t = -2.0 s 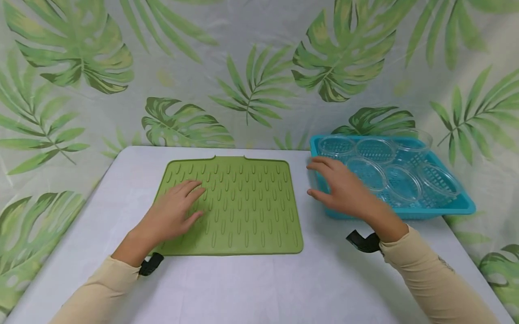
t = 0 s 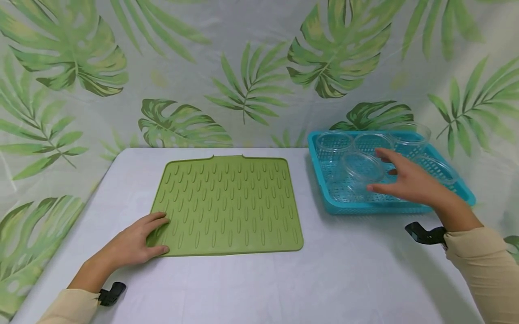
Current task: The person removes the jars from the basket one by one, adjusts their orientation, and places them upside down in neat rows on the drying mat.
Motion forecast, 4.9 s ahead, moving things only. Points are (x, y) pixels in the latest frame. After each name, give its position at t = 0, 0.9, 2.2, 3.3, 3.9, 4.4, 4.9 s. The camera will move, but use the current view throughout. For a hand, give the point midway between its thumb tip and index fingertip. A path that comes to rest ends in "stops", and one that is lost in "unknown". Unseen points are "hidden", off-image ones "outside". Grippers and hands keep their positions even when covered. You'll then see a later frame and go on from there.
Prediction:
clear plastic jar: (358, 175) (357, 174) (357, 167) (356, 163) (351, 147) (327, 138) (299, 148)
right hand: (372, 168) (364, 168) (370, 156) (365, 151) (357, 135) (328, 126) (299, 136)

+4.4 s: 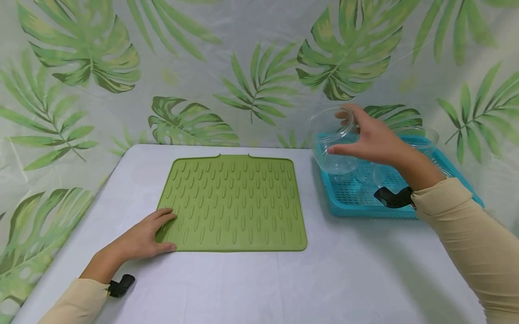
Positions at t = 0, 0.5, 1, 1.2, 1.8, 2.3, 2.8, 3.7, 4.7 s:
clear plastic jar: (335, 140) (307, 148) (274, 165) (274, 175) (274, 177) (269, 179) (259, 179) (261, 198) (257, 200)
right hand: (336, 128) (306, 137) (278, 155) (275, 162) (273, 168) (268, 172) (263, 176) (258, 194) (264, 196)

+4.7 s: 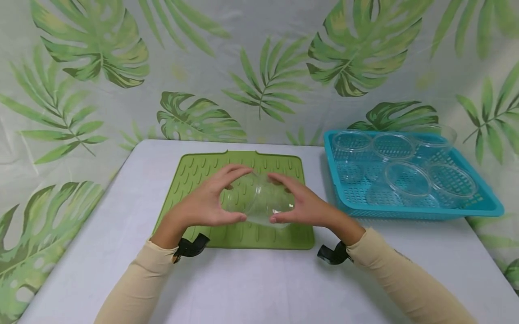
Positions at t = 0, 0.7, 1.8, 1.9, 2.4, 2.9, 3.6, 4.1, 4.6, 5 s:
clear plastic jar: (264, 198) (264, 195) (266, 185) (268, 186) (267, 187) (279, 188) (293, 180) (301, 169) (301, 155) (295, 152)
left hand: (254, 193) (244, 188) (244, 185) (244, 187) (232, 199) (203, 216) (185, 222) (185, 224) stops
right hand: (271, 195) (278, 189) (285, 184) (285, 182) (292, 179) (300, 178) (313, 168) (318, 155) (311, 141) (304, 138)

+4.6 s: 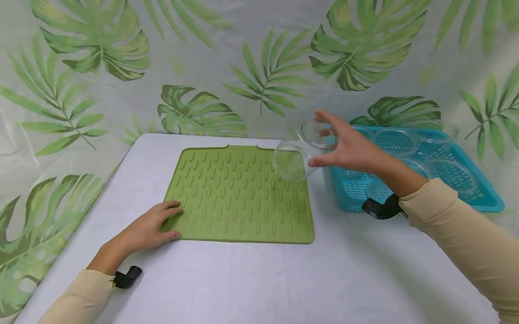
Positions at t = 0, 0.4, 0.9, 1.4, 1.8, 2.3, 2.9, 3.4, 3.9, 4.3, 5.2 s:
clear plastic jar: (302, 150) (297, 148) (278, 148) (248, 151) (228, 148) (204, 146) (197, 141) (194, 144) (195, 144) (195, 149) (192, 150)
right hand: (313, 136) (306, 133) (286, 134) (254, 137) (233, 134) (210, 132) (205, 126) (202, 130) (205, 134) (205, 138) (206, 145)

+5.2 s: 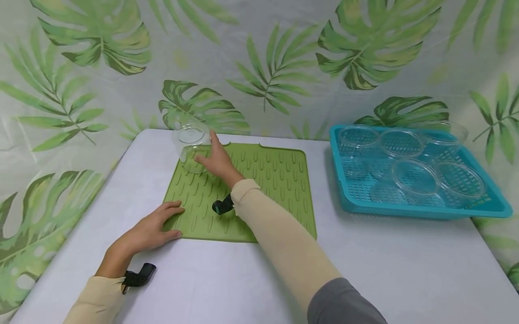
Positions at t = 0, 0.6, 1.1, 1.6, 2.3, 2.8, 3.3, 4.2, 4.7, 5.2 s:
right hand: (208, 142) (213, 145) (229, 133) (249, 139) (358, 159) (386, 164) (384, 154) (371, 130) (366, 134) (362, 136)

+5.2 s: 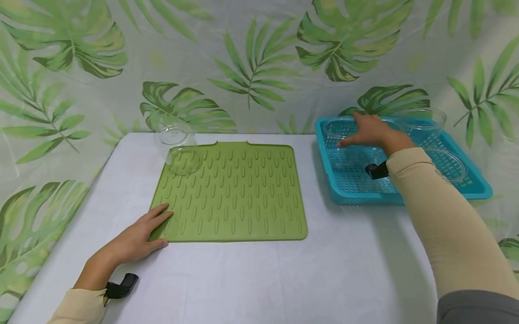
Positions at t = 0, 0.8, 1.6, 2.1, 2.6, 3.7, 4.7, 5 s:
clear plastic jar: (341, 142) (342, 139) (369, 118) (362, 120) (350, 122) (292, 155) (295, 162) (294, 169)
right hand: (346, 128) (348, 125) (381, 106) (374, 107) (359, 109) (300, 143) (299, 151) (293, 158)

